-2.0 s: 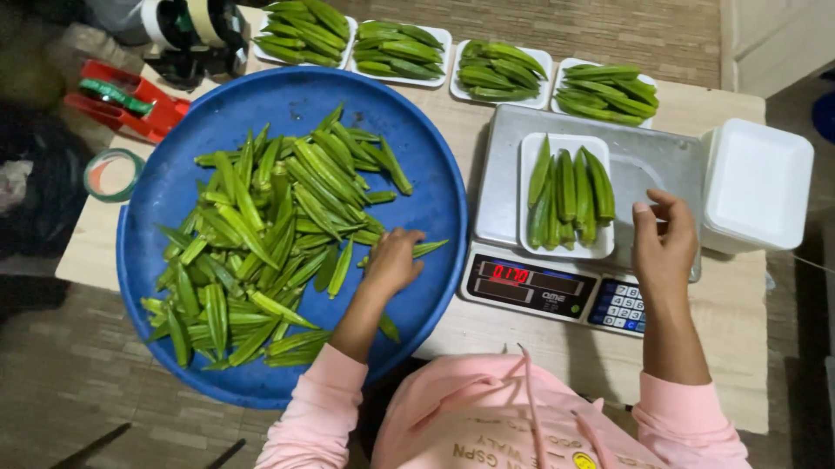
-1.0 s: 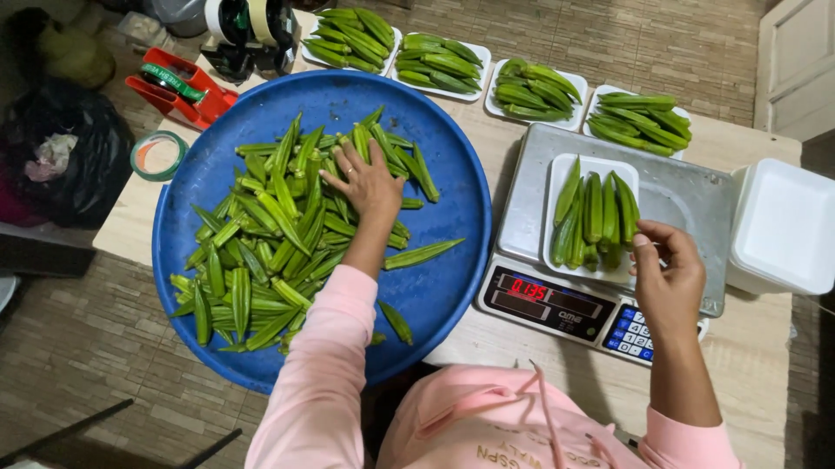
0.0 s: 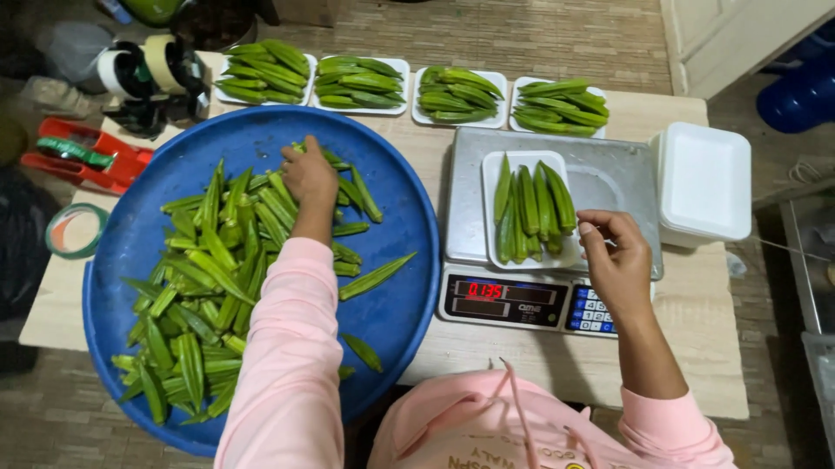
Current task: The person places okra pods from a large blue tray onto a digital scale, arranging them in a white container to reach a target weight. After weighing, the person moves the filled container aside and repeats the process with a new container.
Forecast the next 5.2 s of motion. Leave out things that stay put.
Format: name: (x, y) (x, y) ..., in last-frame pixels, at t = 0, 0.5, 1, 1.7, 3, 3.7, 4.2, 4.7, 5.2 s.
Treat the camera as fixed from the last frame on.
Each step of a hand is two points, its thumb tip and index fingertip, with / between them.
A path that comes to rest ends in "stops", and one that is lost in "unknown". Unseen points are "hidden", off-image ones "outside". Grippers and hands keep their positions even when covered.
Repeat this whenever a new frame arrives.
handful of long okra pods: (300, 149) (417, 182) (474, 244) (438, 242) (466, 253) (472, 250) (469, 208) (511, 209) (494, 196)
left hand: (322, 164)/(311, 148) (431, 187)/(426, 153) (499, 241)/(497, 218) (454, 214)/(458, 210) (470, 229)/(447, 187) (471, 228)/(453, 191) (469, 204)/(445, 175) (516, 240)/(493, 208) (497, 204)/(487, 195)
right hand: (588, 224)/(584, 212) (534, 212)/(533, 195) (513, 254)/(503, 225) (548, 189)/(560, 187) (528, 202)/(543, 194) (511, 197)/(523, 179) (528, 214)/(520, 223) (552, 189)/(546, 181) (578, 195)/(575, 185)

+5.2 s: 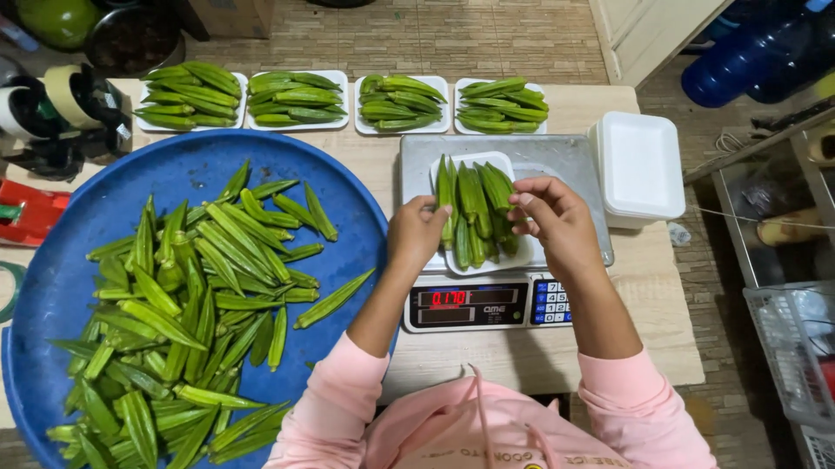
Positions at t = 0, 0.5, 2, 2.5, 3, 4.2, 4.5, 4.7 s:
pair of small okra pods: hidden hidden hidden hidden hidden (293, 208) (281, 201) (259, 203)
left hand: (448, 210)/(438, 202) (444, 206)/(434, 199) (445, 211)/(431, 204) (437, 212)/(426, 208) (441, 215)/(428, 208) (318, 251)/(323, 245) (325, 219)/(303, 188) (279, 203)/(281, 197)
right hand: (522, 196)/(518, 186) (516, 210)/(518, 192) (509, 208)/(506, 184) (515, 207)/(512, 186) (508, 214)/(506, 193) (503, 200)/(505, 179) (522, 204)/(521, 188) (525, 207)/(522, 192)

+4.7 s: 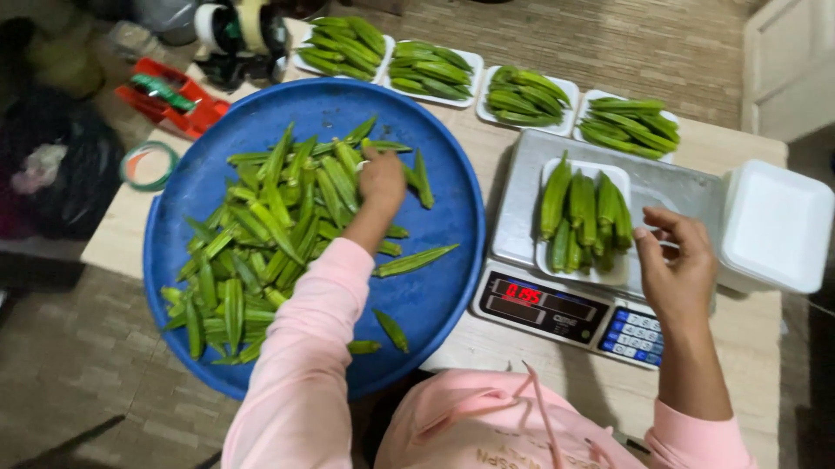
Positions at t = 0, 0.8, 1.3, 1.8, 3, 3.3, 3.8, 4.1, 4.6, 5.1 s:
pair of small okra pods: (368, 159) (568, 241) (551, 255) (556, 243) (600, 201) stops
slim okra pod: hidden hidden hidden hidden hidden (625, 249) (625, 249) (625, 249) (619, 236) (614, 224)
left hand: (386, 163)/(388, 159) (588, 216)/(577, 219) (578, 222)/(572, 235) (556, 221)/(557, 208) (589, 220)/(605, 198) (508, 198)/(525, 172) (359, 250)/(359, 239) (410, 285)/(406, 271) (448, 274)/(444, 257) (439, 286)/(435, 273)
right hand: (644, 229)/(645, 214) (588, 266)/(603, 237) (615, 273)/(628, 269) (632, 253)/(635, 252) (641, 266)/(639, 257) (649, 267)/(648, 255) (642, 267)/(642, 251) (649, 267)/(648, 253) (600, 222)/(623, 221) (592, 219)/(609, 223)

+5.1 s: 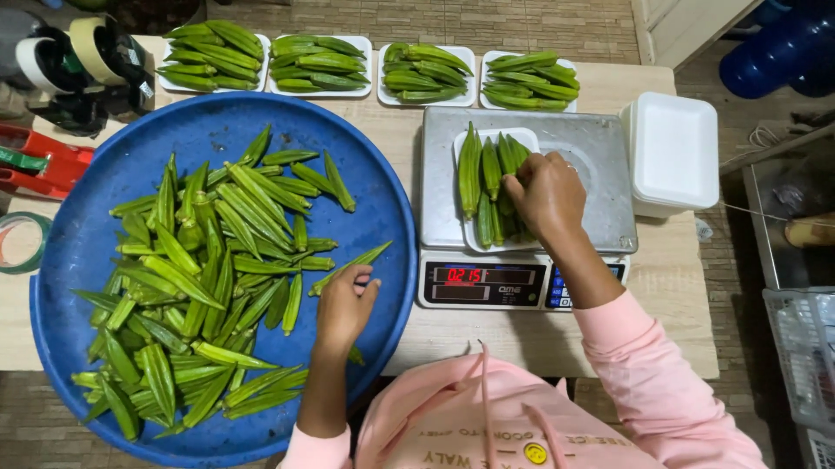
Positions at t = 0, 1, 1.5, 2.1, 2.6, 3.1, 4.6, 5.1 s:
white foam tray of okra: (501, 189) (501, 189) (501, 189) (501, 189) (501, 189) (501, 189) (504, 191) (535, 176)
handful of long okra pods: (470, 171) (470, 171) (470, 171) (470, 171) (470, 171) (470, 171) (470, 171) (498, 156)
slim okra pod: (524, 182) (357, 276) (342, 276) (359, 285) stops
left hand: (376, 284)/(370, 271) (365, 281)/(352, 276) (356, 270)/(344, 264) (471, 189)/(456, 171) (448, 189)/(449, 183) (445, 211)/(447, 203) (449, 238)/(450, 219) (486, 235)/(478, 211)
right hand: (507, 181)/(523, 180) (487, 252)/(484, 245) (524, 178)/(534, 165) (519, 175)/(524, 161) (558, 185)/(551, 184) (557, 216)/(551, 212) (546, 239)/(541, 230) (576, 229)/(572, 218)

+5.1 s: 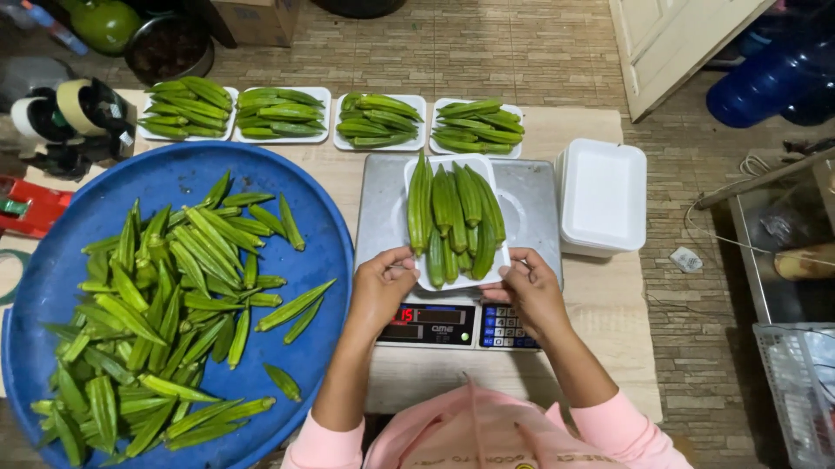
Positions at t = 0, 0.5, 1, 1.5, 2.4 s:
white foam tray of okra: (457, 221) (557, 140) (665, 83) (595, 130) (577, 139)
stack of empty white foam trays: (601, 197) (601, 197) (601, 197) (636, 245) (645, 224)
handful of long okra pods: (420, 203) (522, 122) (632, 70) (572, 139) (562, 155)
left hand: (416, 276)/(411, 252) (517, 197)/(511, 173) (598, 124)/(579, 119) (612, 188)/(591, 199) (588, 197)/(578, 196)
right hand: (504, 270)/(503, 259) (609, 198)/(606, 182) (718, 120)/(714, 107) (643, 127)/(632, 122) (615, 116)/(604, 114)

